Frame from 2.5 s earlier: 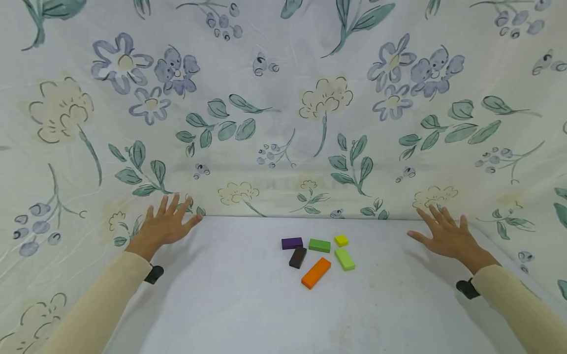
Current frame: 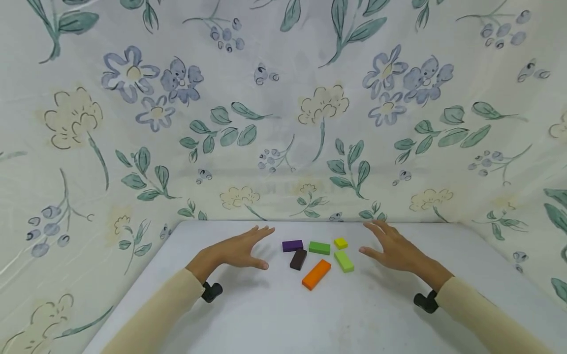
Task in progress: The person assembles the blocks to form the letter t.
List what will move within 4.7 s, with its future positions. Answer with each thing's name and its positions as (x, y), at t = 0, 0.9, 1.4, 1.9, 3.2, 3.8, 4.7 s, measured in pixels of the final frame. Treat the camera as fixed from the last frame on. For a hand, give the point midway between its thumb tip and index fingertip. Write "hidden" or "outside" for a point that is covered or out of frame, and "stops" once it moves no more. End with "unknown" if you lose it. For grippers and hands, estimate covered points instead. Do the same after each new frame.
long orange block: (316, 274) (316, 274) (316, 274) (318, 275) (322, 307) stops
light lime green block: (344, 261) (344, 261) (344, 261) (345, 260) (334, 268) (332, 276) (331, 282)
left hand: (267, 249) (301, 260) (314, 274) (315, 277) (321, 316) (317, 318) (316, 320)
right hand: (357, 237) (342, 247) (338, 261) (338, 267) (332, 271) (330, 278) (328, 285)

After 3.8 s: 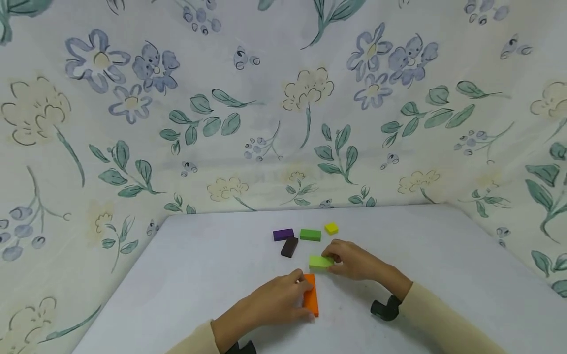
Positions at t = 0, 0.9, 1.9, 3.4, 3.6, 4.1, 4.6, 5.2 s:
left hand: (307, 305) (307, 307) (293, 276) (282, 250) (282, 250) (280, 248) (277, 246) (281, 258)

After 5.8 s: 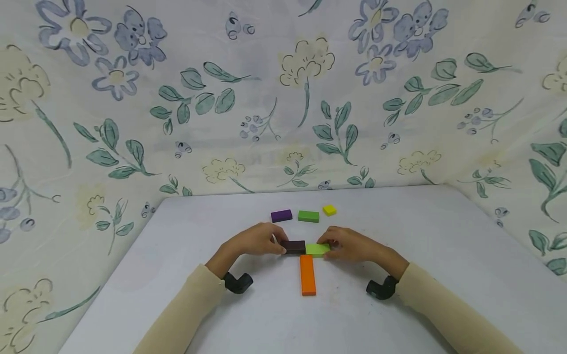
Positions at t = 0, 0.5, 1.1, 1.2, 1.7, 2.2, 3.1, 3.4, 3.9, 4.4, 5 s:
left hand: (281, 249) (282, 250) (281, 253) (281, 253) (282, 254) (281, 254) (281, 254) (281, 254) (281, 253) (280, 244) (265, 218)

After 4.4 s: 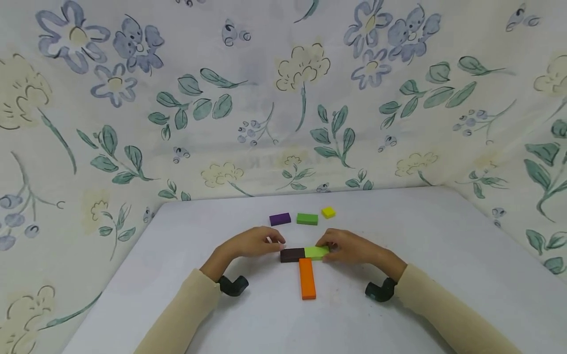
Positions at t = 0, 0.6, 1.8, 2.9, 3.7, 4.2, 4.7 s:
purple block: (280, 219) (280, 219) (283, 224) (285, 222) (298, 228) (302, 239) (303, 240)
left hand: (278, 247) (264, 221) (279, 226) (280, 223) (294, 230) (299, 245) (302, 258)

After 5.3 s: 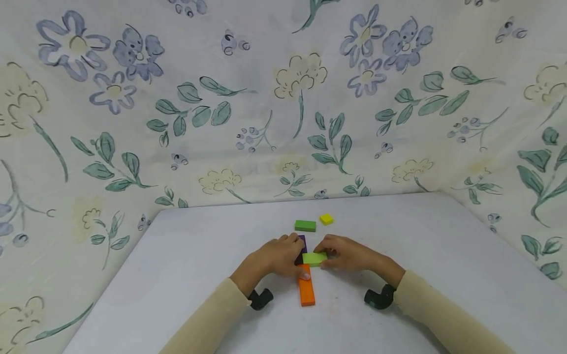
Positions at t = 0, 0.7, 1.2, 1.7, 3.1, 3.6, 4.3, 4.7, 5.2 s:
small yellow block: (326, 219) (326, 219) (326, 219) (326, 219) (326, 221) (325, 224) (326, 248) (322, 267) (318, 300)
right hand: (312, 262) (315, 250) (324, 222) (320, 221) (321, 223) (320, 228) (323, 251) (320, 271) (315, 302)

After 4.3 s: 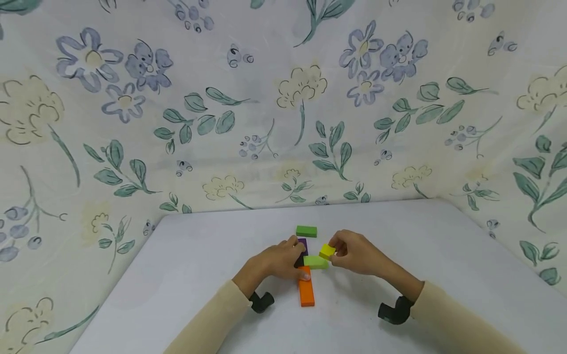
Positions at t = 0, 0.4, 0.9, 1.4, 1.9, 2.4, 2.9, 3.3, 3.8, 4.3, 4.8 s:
small yellow block: (327, 252) (323, 270) (319, 302) (319, 313) stops
right hand: (324, 254) (321, 274) (316, 304) (315, 316) (314, 319) (314, 318) (315, 320) (316, 321) (317, 322) (319, 318) (319, 268)

